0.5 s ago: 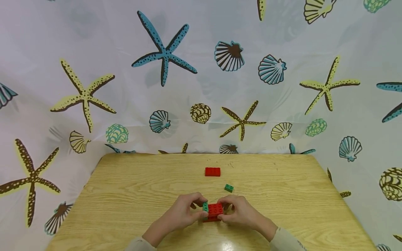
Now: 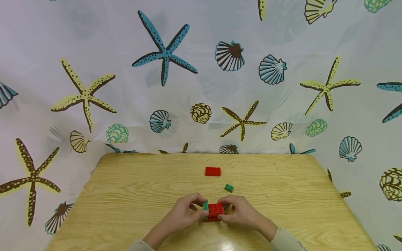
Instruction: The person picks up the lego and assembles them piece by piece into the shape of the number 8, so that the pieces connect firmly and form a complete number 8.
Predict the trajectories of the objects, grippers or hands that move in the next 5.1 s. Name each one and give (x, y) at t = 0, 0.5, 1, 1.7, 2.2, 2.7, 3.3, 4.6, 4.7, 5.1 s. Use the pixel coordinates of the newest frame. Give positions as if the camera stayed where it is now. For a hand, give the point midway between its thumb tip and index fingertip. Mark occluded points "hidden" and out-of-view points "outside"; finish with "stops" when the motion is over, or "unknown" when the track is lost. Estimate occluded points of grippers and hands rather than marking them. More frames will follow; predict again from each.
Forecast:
right hand: (205, 202) (206, 202) (206, 202) (206, 202) (205, 202) (206, 203) (218, 189) (215, 180) stops

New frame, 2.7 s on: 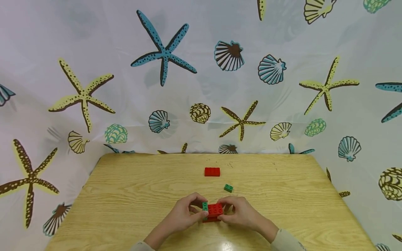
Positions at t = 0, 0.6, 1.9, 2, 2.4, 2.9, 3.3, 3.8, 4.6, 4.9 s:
small green lego brick: (229, 188) (229, 188) (228, 188) (227, 188) (227, 187) (227, 187) (228, 187) (227, 191) (225, 197) (223, 200)
right hand: (205, 203) (218, 189) (214, 181) (214, 180) (212, 182) (214, 181) (213, 182) (213, 184) (210, 191) (209, 193)

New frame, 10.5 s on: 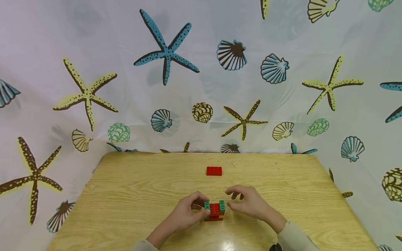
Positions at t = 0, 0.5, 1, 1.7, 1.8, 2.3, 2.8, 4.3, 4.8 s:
right hand: (213, 190) (212, 183) (210, 176) (209, 169) stops

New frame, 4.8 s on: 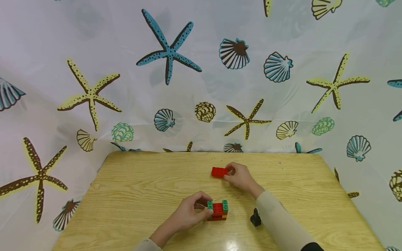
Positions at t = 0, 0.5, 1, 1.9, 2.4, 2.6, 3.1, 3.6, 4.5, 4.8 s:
red rectangular lego brick: (220, 172) (220, 176) (221, 183) (221, 192) (219, 199) (218, 199) (217, 202) stops
right hand: (212, 168) (213, 171) (214, 177) (213, 186) (212, 191) (211, 191) (211, 194) stops

